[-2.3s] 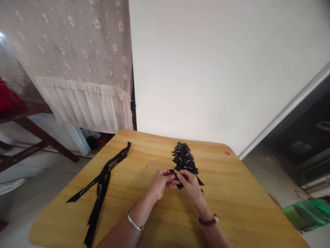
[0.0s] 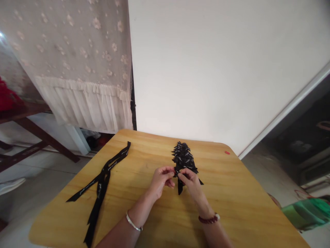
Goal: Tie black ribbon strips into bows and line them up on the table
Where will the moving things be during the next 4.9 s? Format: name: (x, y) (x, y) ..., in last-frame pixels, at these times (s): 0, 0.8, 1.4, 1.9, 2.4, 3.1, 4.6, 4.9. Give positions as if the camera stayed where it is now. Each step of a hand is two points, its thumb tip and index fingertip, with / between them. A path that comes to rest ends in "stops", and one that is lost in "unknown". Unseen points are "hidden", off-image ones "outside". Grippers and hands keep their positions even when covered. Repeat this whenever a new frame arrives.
left hand: (176, 173)/(175, 171) (177, 175)/(173, 175) (173, 172)/(170, 170) (177, 175)/(176, 173) (173, 168)/(173, 173) (179, 178)/(179, 179) (175, 170)/(174, 174) (174, 170)/(174, 174)

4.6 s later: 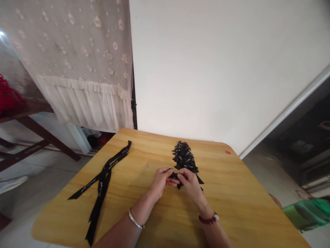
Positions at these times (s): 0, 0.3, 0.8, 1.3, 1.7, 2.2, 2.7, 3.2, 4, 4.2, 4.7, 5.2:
black ribbon bow: (174, 176) (175, 176) (175, 175) (184, 184) (182, 193) (184, 198) (182, 201) (182, 206) (179, 204) (179, 203) (176, 199) (178, 196)
left hand: (175, 169)/(175, 173) (175, 169)/(175, 173) (173, 166)/(176, 169) (180, 190)/(178, 190) (183, 200)/(180, 193) (184, 199)/(180, 197) (183, 203)/(176, 200) (184, 207)/(180, 210) (182, 204)/(177, 203) (181, 202)/(175, 202) (177, 200)/(175, 196) (179, 195)/(178, 193)
right hand: (178, 173)/(180, 179) (179, 171)/(181, 178) (176, 174)/(178, 177) (189, 181)/(189, 184) (186, 193)/(185, 190) (190, 190)/(188, 197) (193, 204)/(188, 196) (188, 204)/(188, 210) (184, 202)/(184, 204) (182, 210)/(183, 205) (186, 205)/(181, 207) (187, 194)/(185, 205)

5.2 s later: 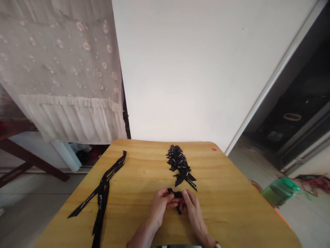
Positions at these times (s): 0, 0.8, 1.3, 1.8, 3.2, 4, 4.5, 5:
left hand: (176, 194)/(175, 192) (174, 187)/(173, 193) (173, 187)/(172, 194) (176, 197)/(172, 197) (177, 193)/(173, 197) (177, 196)/(174, 197) (180, 199)/(177, 196) (175, 193)/(172, 195)
right hand: (183, 190)/(182, 201) (180, 195)/(182, 202) (180, 196)/(182, 203) (179, 195)/(183, 205) (181, 196)/(179, 198) (179, 198)/(180, 202) (180, 195)/(180, 199) (185, 191)/(181, 200)

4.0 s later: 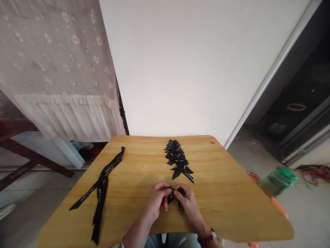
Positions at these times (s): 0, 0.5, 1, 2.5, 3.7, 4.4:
black ribbon bow: (173, 192) (175, 190) (170, 187) (165, 187) (167, 197) (166, 197)
left hand: (172, 189)/(170, 190) (175, 191)/(173, 188) (171, 186)/(167, 188) (165, 186)/(162, 185) (167, 187)/(167, 195) (165, 187)/(165, 196)
right hand: (174, 190)/(175, 194) (175, 188)/(175, 191) (180, 184)/(177, 193) (177, 187)/(176, 192) (171, 196)/(175, 204) (171, 198)/(173, 205)

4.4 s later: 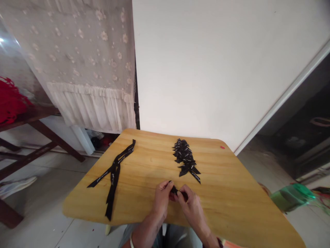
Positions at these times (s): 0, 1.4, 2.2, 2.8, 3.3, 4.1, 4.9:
left hand: (174, 181)/(173, 189) (181, 191)/(181, 196) (175, 185)/(175, 188) (175, 183)/(175, 188) (174, 181)/(173, 187) (179, 188)/(177, 190) (177, 184)/(175, 186)
right hand: (178, 192)/(180, 198) (177, 184)/(178, 191) (186, 179)/(182, 192) (178, 187)/(183, 197) (178, 190)/(180, 199) (179, 189)/(179, 195) (178, 186)/(180, 192)

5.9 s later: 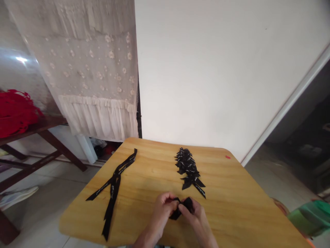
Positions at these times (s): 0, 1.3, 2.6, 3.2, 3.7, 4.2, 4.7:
black ribbon bow: (181, 205) (182, 205) (178, 204) (178, 204) (181, 208) (179, 211) (177, 210)
left hand: (180, 202)/(176, 203) (183, 209)/(181, 204) (180, 202)/(176, 204) (180, 204)/(177, 203) (182, 208)/(181, 208) (180, 198)/(180, 208) (178, 195)/(177, 207)
right hand: (179, 204)/(181, 208) (182, 204)/(183, 208) (183, 210)/(186, 215) (187, 206)/(187, 215) (190, 203)/(190, 221) (183, 210)/(187, 224) (181, 214)/(182, 227)

